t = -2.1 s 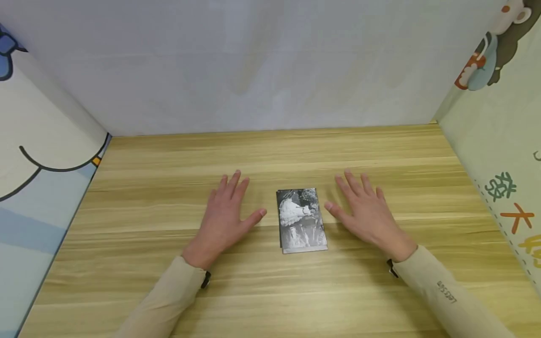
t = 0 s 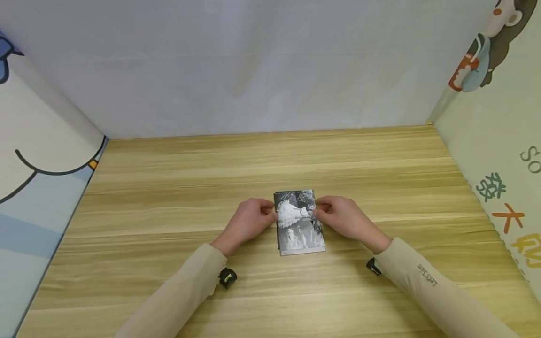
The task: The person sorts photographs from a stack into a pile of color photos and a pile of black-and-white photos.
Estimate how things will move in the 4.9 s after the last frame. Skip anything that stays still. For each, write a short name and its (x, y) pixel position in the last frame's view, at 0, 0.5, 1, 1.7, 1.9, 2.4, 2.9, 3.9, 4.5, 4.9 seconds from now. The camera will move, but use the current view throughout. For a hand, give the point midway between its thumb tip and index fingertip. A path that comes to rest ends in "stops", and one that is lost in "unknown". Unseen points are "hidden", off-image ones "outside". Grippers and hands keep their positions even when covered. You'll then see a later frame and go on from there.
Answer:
black-and-white photo of a white dress: (299, 221) (299, 220) (298, 217) (296, 213) (293, 212) (283, 209) (272, 209) (252, 206) (241, 210) (236, 211)
left hand: (272, 208) (273, 208) (273, 206) (270, 202) (268, 202) (260, 197) (249, 197) (230, 195) (220, 197) (216, 198)
right hand: (309, 205) (309, 205) (310, 204) (311, 201) (309, 201) (301, 198) (290, 196) (272, 192) (261, 195) (256, 197)

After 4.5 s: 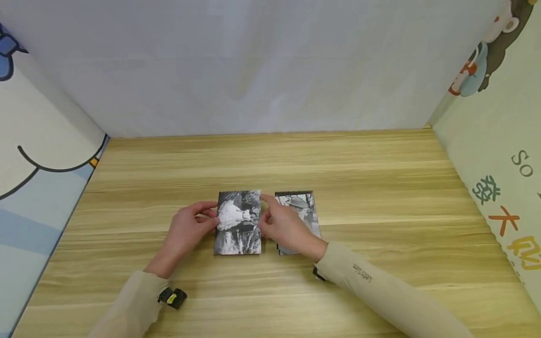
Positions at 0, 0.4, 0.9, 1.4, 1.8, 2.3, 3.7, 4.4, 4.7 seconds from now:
left hand: (219, 210) (214, 210) (214, 214) (213, 215) (213, 214) (213, 215) (232, 204) (268, 206) (273, 209)
right hand: (258, 206) (253, 208) (251, 210) (249, 211) (249, 212) (249, 212) (268, 207) (305, 204) (309, 206)

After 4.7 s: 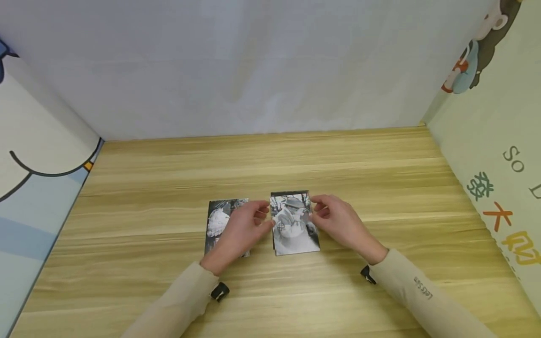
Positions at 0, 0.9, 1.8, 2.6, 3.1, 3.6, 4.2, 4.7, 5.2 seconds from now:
black-and-white photo of a person in a hat: (294, 223) (294, 223) (292, 222) (292, 221) (294, 224) (291, 224) (282, 225) (273, 224) (266, 225)
left hand: (268, 210) (265, 222) (270, 219) (268, 211) (270, 214) (266, 214) (257, 214) (248, 216) (241, 216)
right hand: (304, 206) (304, 209) (304, 209) (305, 208) (308, 211) (305, 211) (298, 211) (289, 211) (282, 211)

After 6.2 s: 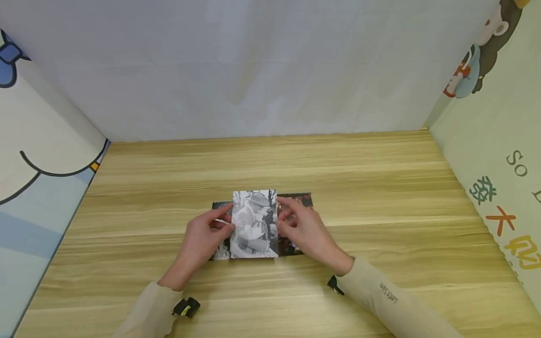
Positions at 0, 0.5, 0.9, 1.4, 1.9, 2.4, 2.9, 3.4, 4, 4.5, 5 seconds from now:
black-and-white photo of a person in a hat: (254, 223) (247, 222) (243, 223) (238, 223) (232, 224) (229, 225) (229, 224) (228, 225) stops
left hand: (232, 212) (226, 212) (221, 212) (216, 213) (212, 213) (210, 215) stops
right hand: (273, 209) (267, 210) (263, 210) (257, 210) (252, 210) (249, 211) stops

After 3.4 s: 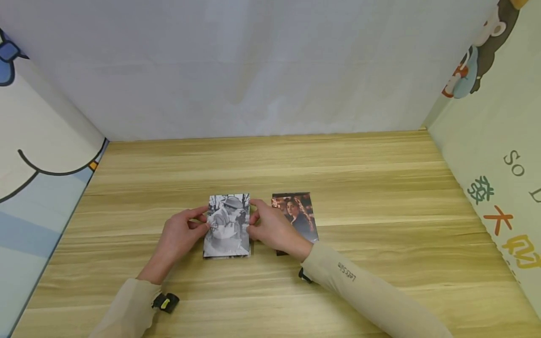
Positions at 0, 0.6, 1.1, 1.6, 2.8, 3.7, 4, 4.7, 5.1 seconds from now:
left hand: (209, 215) (209, 216) (210, 216) (211, 217) (216, 207) (247, 209) (259, 209) (269, 215) (270, 218)
right hand: (247, 212) (246, 213) (246, 213) (246, 214) (254, 207) (285, 207) (296, 208) (309, 210) (308, 214)

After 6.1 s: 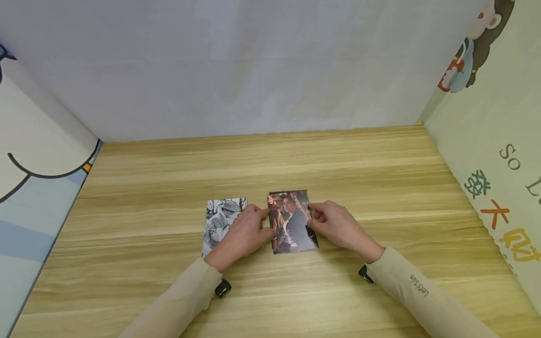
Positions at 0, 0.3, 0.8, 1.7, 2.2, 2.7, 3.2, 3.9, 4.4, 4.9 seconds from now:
color photo of a woman in dark clothing: (292, 222) (289, 219) (293, 217) (303, 216) (302, 204) (310, 204) (320, 203) (329, 202) (334, 203) (336, 204)
left hand: (268, 216) (268, 215) (267, 211) (276, 210) (278, 198) (285, 197) (295, 195) (302, 194) (306, 195) (308, 197)
right hand: (303, 211) (303, 209) (307, 208) (317, 205) (317, 196) (325, 197) (335, 196) (341, 196) (346, 196) (349, 198)

